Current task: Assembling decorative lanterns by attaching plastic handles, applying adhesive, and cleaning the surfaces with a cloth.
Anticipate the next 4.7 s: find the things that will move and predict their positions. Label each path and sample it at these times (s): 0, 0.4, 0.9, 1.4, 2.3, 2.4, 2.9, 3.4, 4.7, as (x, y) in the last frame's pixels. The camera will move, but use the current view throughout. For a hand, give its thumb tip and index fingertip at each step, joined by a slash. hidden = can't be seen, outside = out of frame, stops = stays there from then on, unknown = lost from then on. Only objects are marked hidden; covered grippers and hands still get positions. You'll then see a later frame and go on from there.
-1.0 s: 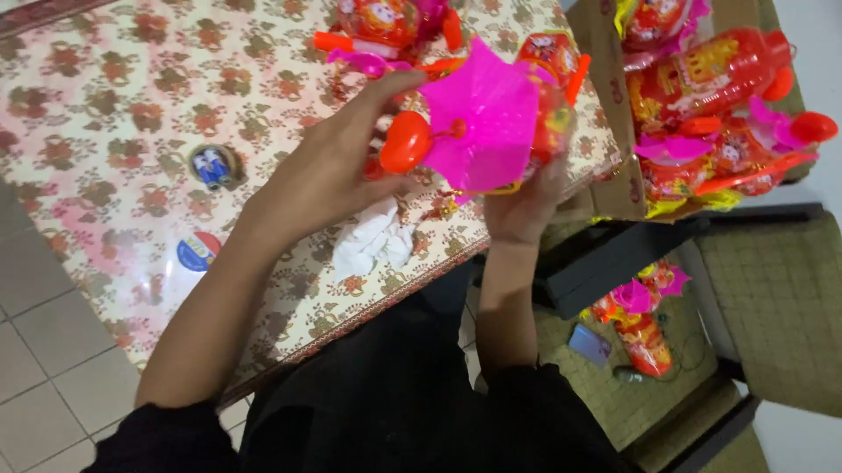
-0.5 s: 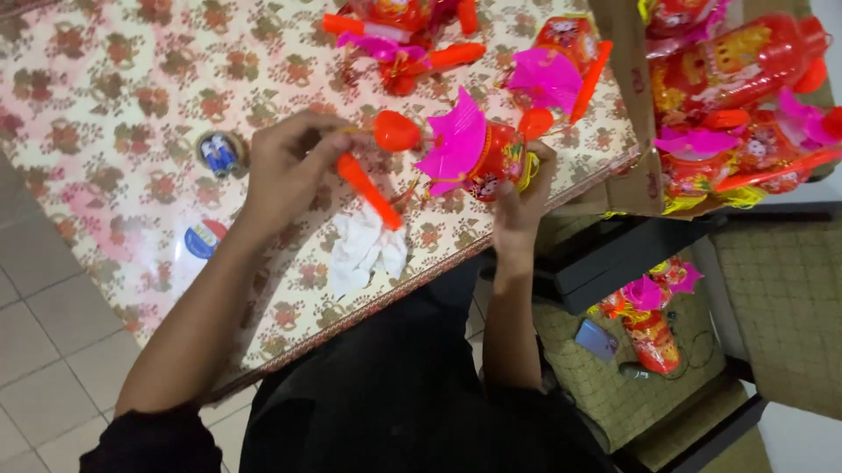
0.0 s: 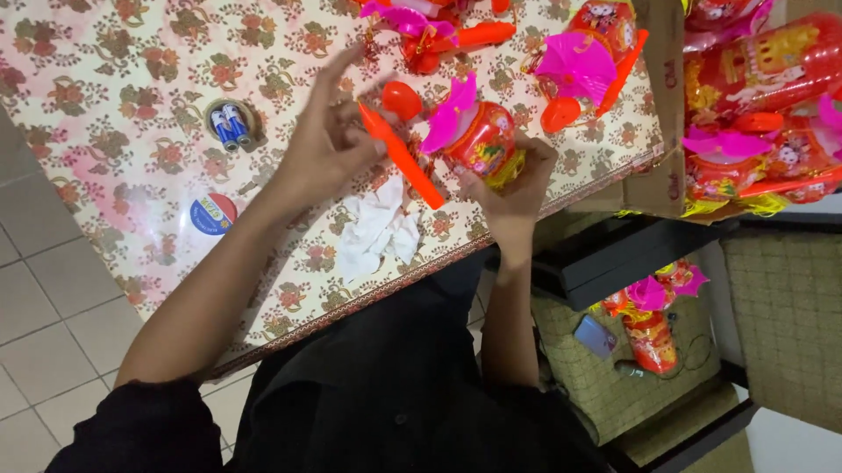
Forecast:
orange plastic lantern handle: (403, 158) (400, 164) (452, 201) (452, 201) (441, 195) (439, 196) (434, 200) (437, 203) (431, 196)
left hand: (379, 146)/(358, 47) (394, 149)/(386, 74) (435, 198)/(440, 174) (427, 194)/(428, 168) (424, 187)/(429, 162) (424, 191)/(430, 167) (423, 194)/(431, 168) (422, 193)/(429, 166) (414, 188)/(422, 175)
right hand: (469, 173)/(519, 145) (480, 176)/(521, 160) (467, 207)/(462, 194) (503, 219)/(482, 198) (488, 218)/(468, 195) (479, 212)/(460, 195) (471, 211)/(454, 195) (449, 215)/(449, 189) (436, 204)/(442, 188)

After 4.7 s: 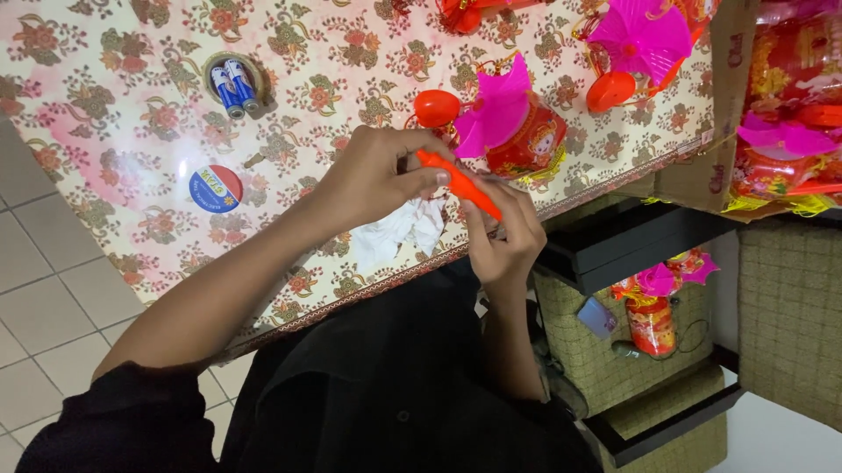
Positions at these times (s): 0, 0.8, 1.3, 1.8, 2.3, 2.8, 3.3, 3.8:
orange plastic lantern handle: (462, 187) (508, 203) (449, 235) (270, 165) (336, 180) (411, 219) (419, 214) (417, 209)
blue and silver battery: (239, 84) (239, 84) (239, 84) (265, 77) (293, 70) (490, 245) (434, 228) (422, 220)
left hand: (445, 178)/(454, 163) (468, 201)/(462, 156) (462, 253)/(470, 213) (260, 180)/(277, 150) (322, 195)/(337, 170) (396, 223)/(440, 189) (407, 219)/(446, 181) (404, 215)/(448, 178)
right hand: (465, 195)/(475, 178) (495, 211)/(514, 198) (468, 204)/(469, 196) (288, 142)/(291, 134) (310, 117)/(303, 67) (502, 260)/(528, 238) (429, 240)/(438, 241) (418, 229)/(416, 235)

